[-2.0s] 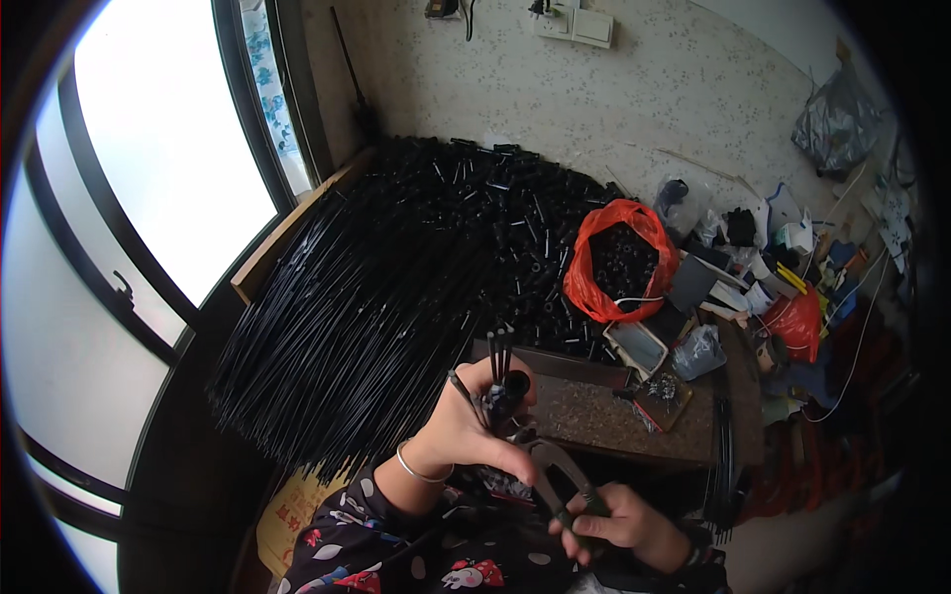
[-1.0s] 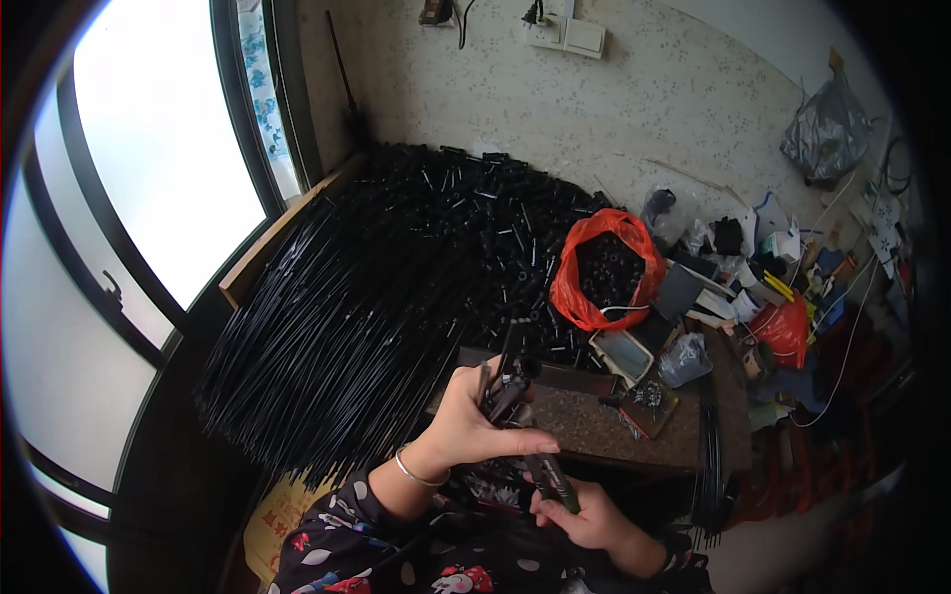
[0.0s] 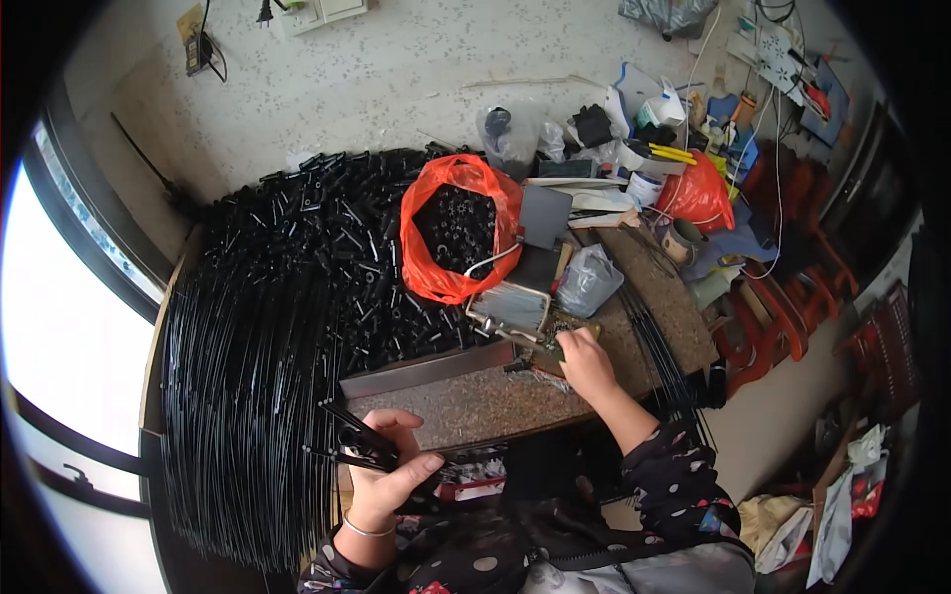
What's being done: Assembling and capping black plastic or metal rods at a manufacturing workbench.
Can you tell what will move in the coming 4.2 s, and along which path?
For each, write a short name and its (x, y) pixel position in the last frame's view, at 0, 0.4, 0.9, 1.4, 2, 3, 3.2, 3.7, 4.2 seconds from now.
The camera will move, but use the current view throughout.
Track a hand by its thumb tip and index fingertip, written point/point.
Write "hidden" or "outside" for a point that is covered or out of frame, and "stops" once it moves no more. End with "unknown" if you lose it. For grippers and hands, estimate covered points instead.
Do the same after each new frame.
green-handled pincers: (523, 336) (542, 319) (521, 394) (543, 447) (443, 504) (441, 508) (454, 447) (512, 399) (503, 416)
black rod bundle with hub: (371, 448) (376, 443) (435, 461) (437, 476) (333, 466) (338, 480) (339, 464) (260, 526) (550, 447)
left hand: (440, 460)/(409, 423) (445, 455)/(421, 423) (493, 482)/(452, 413) (487, 499)/(430, 423) (398, 503)/(374, 437) (405, 485)/(378, 463) (401, 474)/(373, 441) (173, 517)/(201, 509) (451, 461)/(481, 461)
right hand: (561, 352)/(560, 341) (565, 344)/(568, 332) (463, 474)/(475, 453) (447, 494)/(462, 472) (475, 531)/(455, 513) (472, 532)/(452, 492) (493, 484)/(483, 447) (533, 419)/(546, 391) (730, 407)/(680, 392)

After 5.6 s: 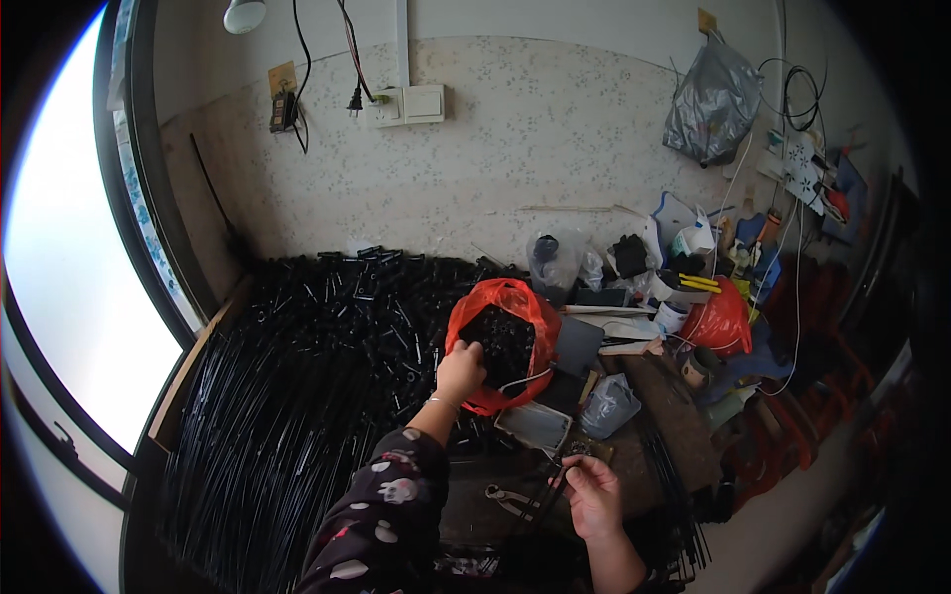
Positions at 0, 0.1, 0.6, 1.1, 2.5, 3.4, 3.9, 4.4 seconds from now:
green-handled pincers: (520, 503) (520, 503) (520, 503) (520, 503) (520, 503) (520, 503) (514, 520) (465, 564)
black rod bundle with hub: (538, 512) (535, 511) (450, 563) (437, 585) (440, 565) (439, 581) (422, 568) (382, 555)
black plastic cap: hidden (482, 364) (442, 541) (419, 561) (454, 556) (439, 573) (420, 564) (380, 545)
left hand: (476, 366)/(479, 360) (486, 378)/(488, 366) (427, 539)/(435, 526) (414, 565)/(424, 553) (469, 570)/(452, 544) (424, 573)/(446, 570) (441, 574)/(464, 549) (362, 523)/(409, 503)
right hand: (571, 467)/(569, 459) (573, 469)/(570, 461) (466, 546)/(468, 531) (451, 575)/(457, 557) (468, 562)/(473, 550) (457, 588)/(463, 583) (534, 552)/(531, 538) outside/(528, 584)

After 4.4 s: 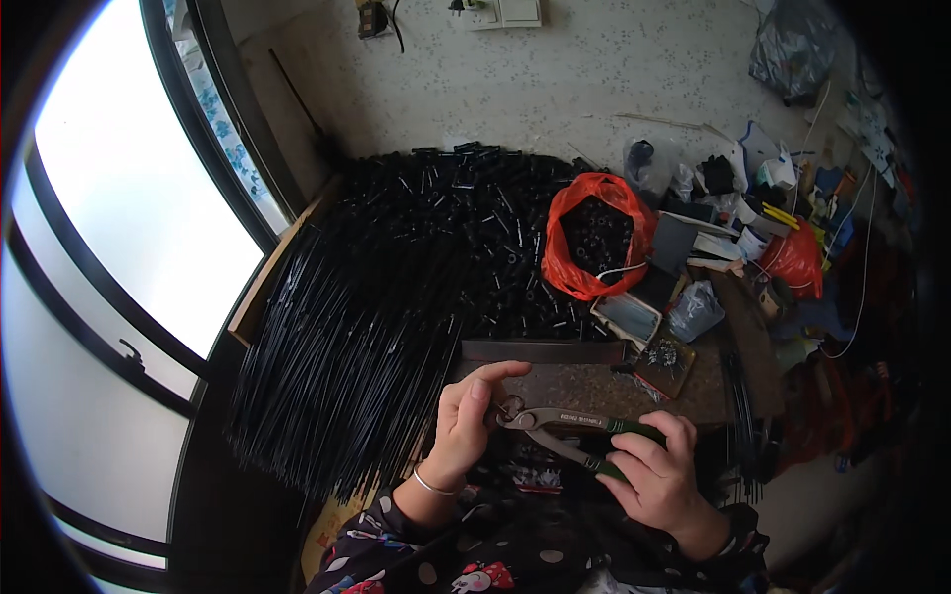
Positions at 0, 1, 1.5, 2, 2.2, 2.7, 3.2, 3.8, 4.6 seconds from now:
green-handled pincers: (568, 435) (557, 438) (564, 430) (568, 454) (566, 454) (635, 372) (694, 330) (662, 387) (571, 459)
black rod bundle with hub: (487, 419) (473, 406) (490, 412) (523, 408) (521, 408) (522, 407) (554, 417) (553, 447) (510, 413)
black plastic cap: (487, 407) (470, 397) (488, 402) (521, 399) (518, 402) (520, 401) (554, 411) (551, 441) (508, 405)
left hand: (477, 376)/(519, 365) (522, 430)/(507, 383) (547, 448)/(529, 397) (569, 416)/(554, 402) (567, 407)/(555, 387) (570, 409)/(558, 384) (593, 424)/(586, 389) (603, 462)/(583, 390) (562, 428)/(551, 384)
right hand: (610, 481)/(620, 467) (598, 460)/(605, 424) (598, 458)/(608, 420) (570, 501)/(556, 482) (560, 491)/(559, 491) (666, 374)/(663, 366) (639, 374)/(646, 373) (578, 447)/(591, 433) (586, 498)/(565, 469)

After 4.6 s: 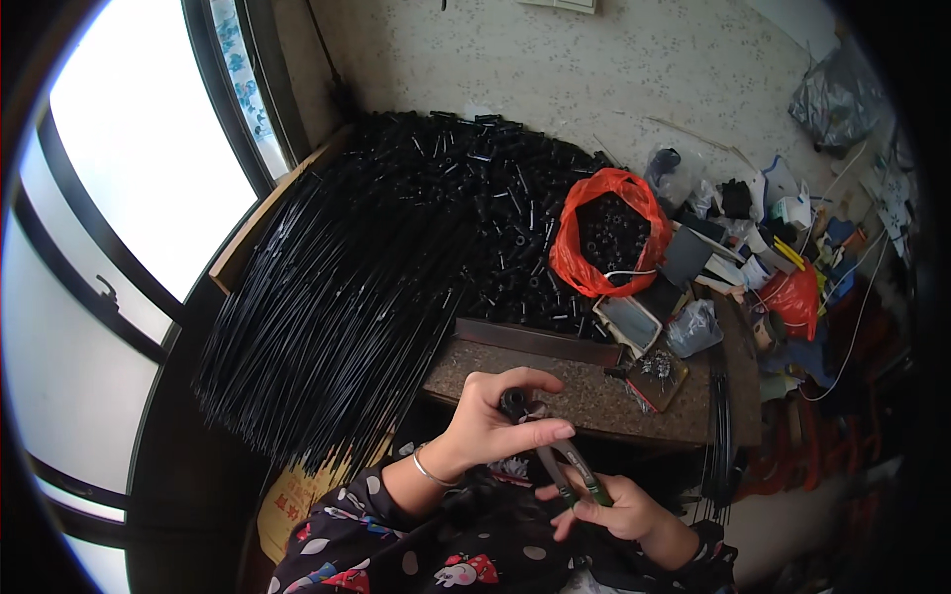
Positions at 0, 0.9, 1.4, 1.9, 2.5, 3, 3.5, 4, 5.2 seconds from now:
green-handled pincers: (566, 463) (564, 445) (556, 459) (577, 401) (602, 404) stops
black rod bundle with hub: (514, 410) (501, 399) (496, 409) (497, 398) (437, 379) (742, 387) (732, 383) hidden hidden
black plastic cap: (513, 401) (500, 389) (494, 400) (497, 390) (390, 351) hidden hidden hidden hidden
bunch of thin black rods: hidden hidden hidden hidden hidden hidden (288, 283) (306, 262) (532, 237)
left hand: (568, 433)/(560, 384) (559, 405)/(547, 381) (557, 438)/(539, 400) (540, 401)/(537, 357) (406, 352)/(448, 331) (392, 327)/(382, 301) (309, 292)/(303, 287) (318, 281)/(305, 279) (571, 275)/(556, 251)
right hand: (574, 505)/(554, 472) (567, 479)/(566, 441) (562, 478)/(563, 443) (582, 444)/(590, 409) (561, 452)/(579, 411) (763, 407)/(781, 398) (732, 381)/(741, 377) (570, 419)/(576, 400) (546, 414)/(567, 372)

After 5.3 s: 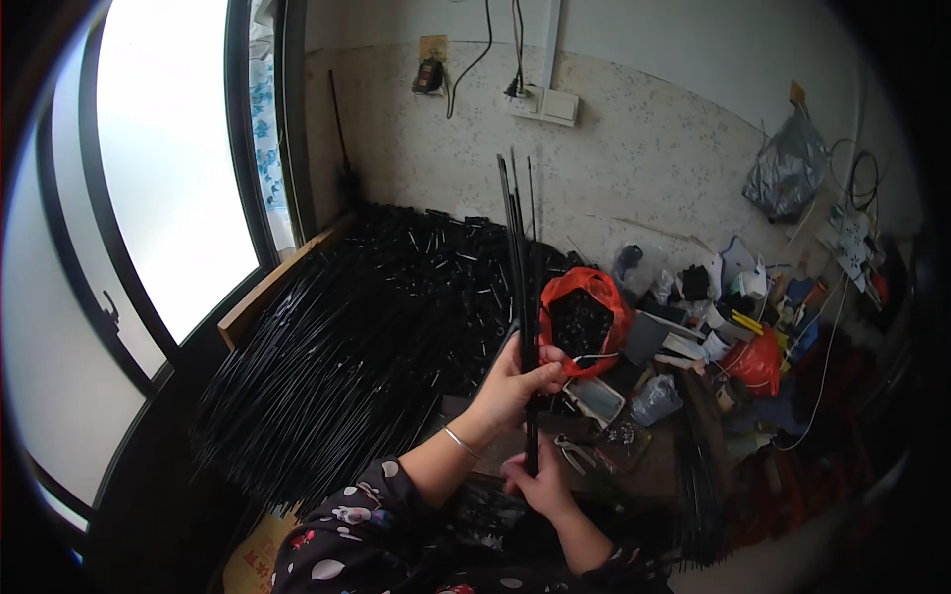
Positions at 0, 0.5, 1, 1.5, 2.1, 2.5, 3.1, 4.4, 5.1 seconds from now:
bunch of thin black rods: (529, 327) (536, 360) (412, 321) (499, 355) (547, 446) (523, 454) (524, 440) (513, 431) (515, 423)
single thin black rod: hidden (560, 305) (593, 336) hidden hidden hidden hidden hidden hidden
left hand: (554, 362)/(547, 338) (542, 385)/(557, 380) (406, 269)/(415, 266) (521, 369)/(527, 359) (551, 476)/(557, 465) (518, 499)/(530, 484) (500, 508)/(530, 499) (522, 490)/(519, 478) (518, 492)/(530, 470)
right hand: (509, 463)/(526, 430) (524, 483)/(517, 469) (598, 476)/(584, 492) (540, 469)/(530, 482) (580, 448)/(549, 461) (569, 376)/(547, 387) (551, 413)/(535, 424) (532, 457)/(521, 434) (525, 445)/(515, 419)

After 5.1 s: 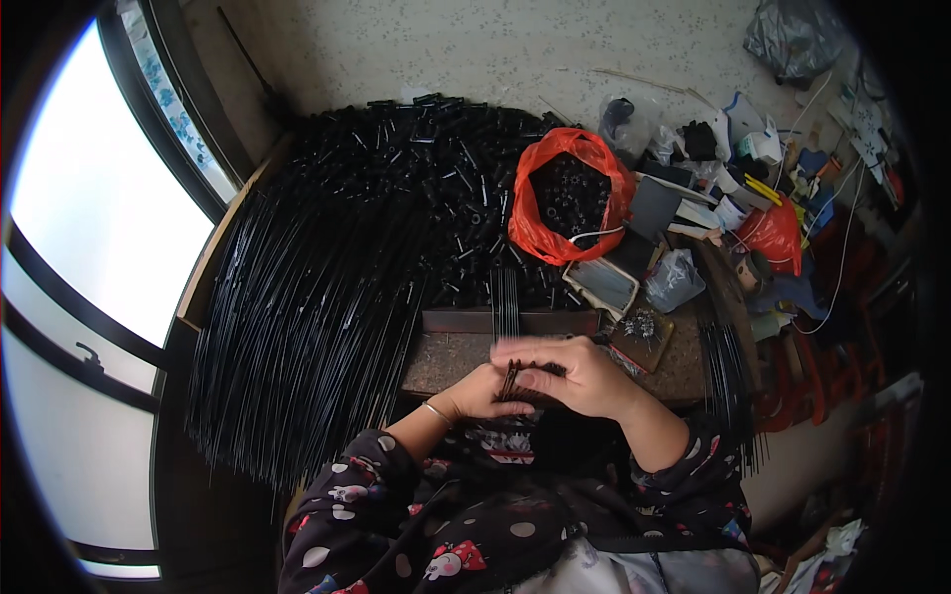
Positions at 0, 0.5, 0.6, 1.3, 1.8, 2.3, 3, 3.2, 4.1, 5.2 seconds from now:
bunch of thin black rods: (508, 339) (504, 324) (512, 331) (508, 341) (505, 341) (498, 321) (501, 315) (504, 321) (501, 333) (496, 353)
left hand: (529, 413)/(539, 384) (547, 412)/(563, 388) (549, 420)/(566, 400) (526, 412)/(531, 391) (532, 414)/(536, 389) (550, 414)/(568, 394) (549, 381)/(559, 360) (551, 386)/(559, 370) (561, 412)/(567, 389) (493, 423)/(506, 383)
right hand: (520, 380)/(502, 345) (541, 387)/(505, 317) (585, 273)/(560, 266) (515, 404)/(512, 385) (522, 399)/(510, 374) (564, 326)/(542, 278) (603, 308)/(598, 302) (591, 385)/(577, 370) (568, 397)/(555, 375) (585, 283)/(582, 283)

